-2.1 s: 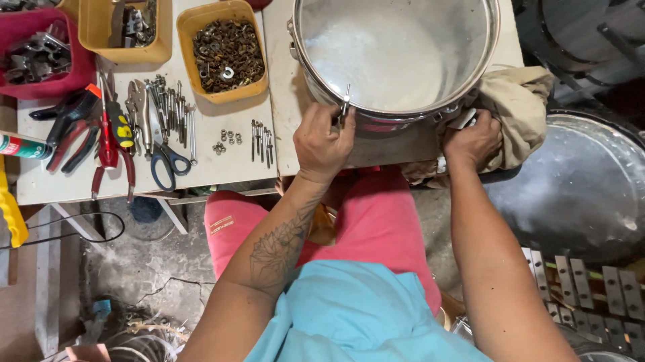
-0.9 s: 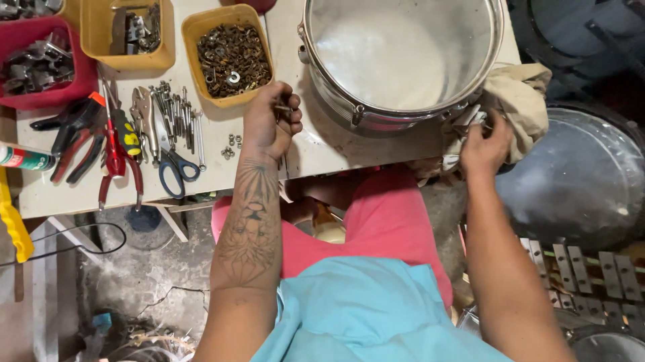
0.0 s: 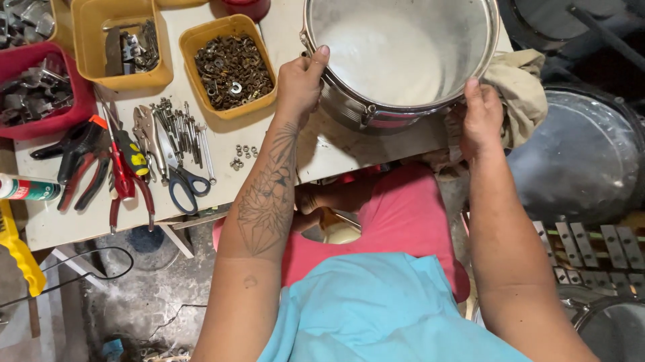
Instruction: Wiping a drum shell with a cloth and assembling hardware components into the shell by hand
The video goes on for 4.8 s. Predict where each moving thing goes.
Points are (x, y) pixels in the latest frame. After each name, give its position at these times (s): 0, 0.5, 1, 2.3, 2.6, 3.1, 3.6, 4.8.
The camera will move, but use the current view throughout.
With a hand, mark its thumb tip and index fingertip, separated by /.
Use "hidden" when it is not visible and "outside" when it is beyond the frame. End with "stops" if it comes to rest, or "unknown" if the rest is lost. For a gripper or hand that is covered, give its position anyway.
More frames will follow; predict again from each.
small metal drum key: hidden hidden hidden hidden hidden (252, 198) (238, 191) hidden
left hand: (326, 46)/(316, 75) (327, 50)/(311, 80) (302, 74)/(295, 61) (248, 179)/(247, 177) (266, 189)/(264, 186) (263, 190)/(262, 185) (246, 187)/(240, 183) (245, 173)/(236, 167)
right hand: (474, 78)/(469, 100) (476, 78)/(457, 84) (436, 133)/(448, 129) (343, 184)/(342, 175) (309, 166)/(305, 158) (281, 143)/(284, 136) (281, 143)/(287, 140) (282, 143)/(284, 136)

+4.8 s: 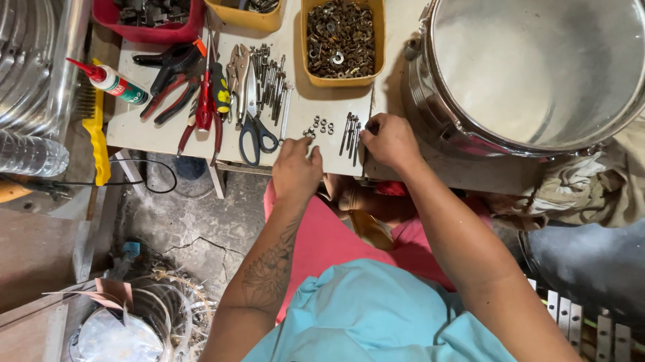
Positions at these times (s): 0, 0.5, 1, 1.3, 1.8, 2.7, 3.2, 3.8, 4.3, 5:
small metal drum key: hidden hidden hidden hidden hidden (367, 174) (366, 182) (380, 192) (389, 196) (385, 200)
steel tension rod: (362, 144) (364, 143) (365, 144) (352, 147) (376, 151) (393, 149) (387, 154) (398, 170) (410, 181) (412, 186)
small metal washer: (306, 133) (305, 135) (309, 142) (312, 146) (363, 150) (378, 151) (375, 155) (389, 170) (415, 177) (421, 180)
left hand: (318, 150)/(312, 140) (309, 144)/(302, 132) (303, 146)/(300, 137) (317, 154)/(313, 147) (361, 155)/(361, 147) (373, 153)/(371, 146) (378, 163)/(368, 154) (392, 180)/(383, 168) (404, 184)/(412, 178) (389, 187)/(418, 177)
right hand: (365, 133)/(368, 126) (371, 133)/(376, 124) (374, 143)/(380, 135) (360, 148)/(366, 140) (391, 156)/(398, 148) (415, 148)/(417, 145) (409, 151)/(408, 150) (417, 167)/(418, 164) (423, 177)/(424, 169) (430, 177)/(431, 173)

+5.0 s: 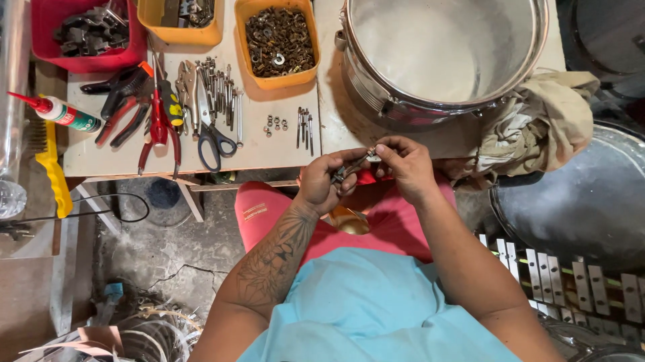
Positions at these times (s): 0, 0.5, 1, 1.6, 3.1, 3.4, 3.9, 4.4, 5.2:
steel tension rod: (363, 160) (368, 160) (417, 114) (396, 98) (390, 101) (391, 100) (391, 101) (390, 103) (444, 98)
left hand: (340, 162)/(365, 149) (363, 167)/(367, 153) (351, 167)/(355, 161) (348, 171)/(350, 166) (382, 117)/(381, 112) (382, 123)/(377, 110) (391, 124)/(382, 108) (383, 117)/(382, 111) (360, 11)/(344, 33)
right hand: (376, 148)/(378, 144) (375, 150)/(381, 143) (419, 113)/(433, 106) (402, 87)/(411, 82) (434, 91)/(437, 82) (438, 103)/(440, 97) (446, 118)/(448, 113) (431, 130)/(432, 124) (448, 126)/(453, 131)

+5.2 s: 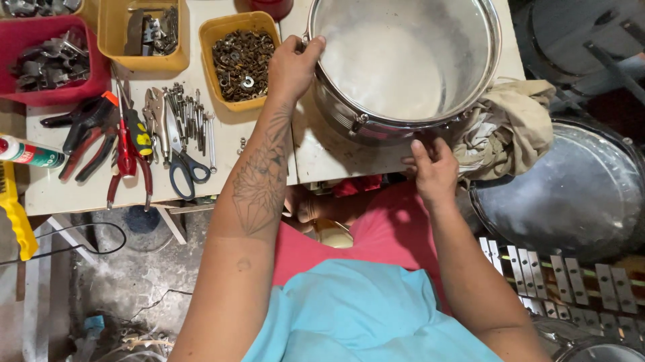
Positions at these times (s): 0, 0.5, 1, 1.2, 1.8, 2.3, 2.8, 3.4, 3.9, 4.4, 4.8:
steel tension rod: (361, 121) (361, 121) (361, 121) (361, 121) (412, 119) (433, 118) stops
left hand: (320, 36)/(307, 58) (343, 62)/(313, 55) (339, 61)/(327, 75) (342, 63)/(321, 62) (342, 60)/(313, 57) (341, 59)/(318, 54) (333, 51)/(323, 64) (326, 42)/(319, 57) (321, 41)/(318, 59) (325, 132)/(327, 126) (341, 129)/(334, 107)
right hand: (416, 141)/(422, 145) (452, 91)/(471, 101) (451, 91)/(450, 90) (448, 100)/(464, 101) (386, 129)/(406, 134) (462, 119)/(463, 117) (503, 51)/(493, 54) (500, 53)/(497, 63) (526, 60)/(503, 68) (468, 96)/(472, 86) (448, 113)/(451, 120)

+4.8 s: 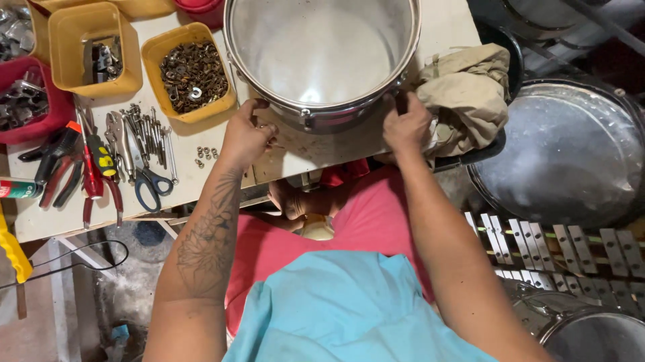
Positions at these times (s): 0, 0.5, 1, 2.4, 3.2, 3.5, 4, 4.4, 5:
chrome snare drum: (321, 50) (324, 51) (325, 46) (333, 47) (336, 45) stops
steel tension rod: (305, 115) (305, 115) (330, 114) (333, 113) (338, 111) stops
left hand: (274, 129)/(267, 107) (237, 110)/(234, 99) (230, 85)/(220, 73) (221, 69)/(247, 50) (230, 70)/(251, 64) (237, 69)/(239, 58) (235, 63)/(241, 60) (263, 49)/(229, 30) (261, 53)/(231, 32)
right hand: (391, 95)/(396, 101) (371, 135)/(383, 123) (328, 117)/(358, 126) (338, 115)/(363, 123) (343, 115)/(368, 123) stops

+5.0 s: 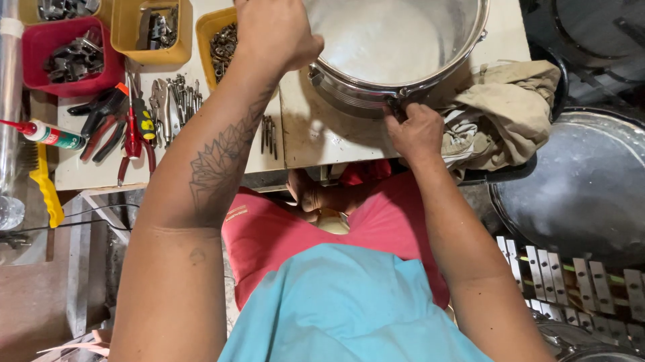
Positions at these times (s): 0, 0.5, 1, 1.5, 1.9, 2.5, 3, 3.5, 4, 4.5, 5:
chrome snare drum: (392, 38) (391, 37) (389, 34) (382, 28) (379, 30) (364, 35) (365, 34) (385, 34) stops
small metal drum key: hidden (313, 45) (308, 47) (304, 48) (302, 45) (299, 40) (296, 35) (227, 182) hidden hidden hidden
steel tension rod: (401, 95) (402, 94) (377, 89) (377, 89) (377, 89) (377, 89) (377, 89) hidden hidden hidden hidden
left hand: (320, 37)/(295, 13) (290, 47)/(316, 46) (325, 36)/(289, 37) (293, 36)/(284, 60) (295, 48)/(298, 51) (340, 82)/(350, 88) (311, 43)/(305, 45) (223, 171)/(225, 169) (231, 151)/(225, 144) (240, 139)/(233, 136) (236, 148)/(232, 142)
right hand: (387, 111)/(410, 124) (387, 112)/(411, 124) (370, 120)/(396, 134) (330, 87)/(338, 69) (316, 87)/(327, 66) (359, 95)/(376, 86) (367, 99)/(370, 84) (464, 34)/(453, 26) (309, 154)/(306, 143) (275, 128)/(278, 122) (270, 124)/(276, 122)

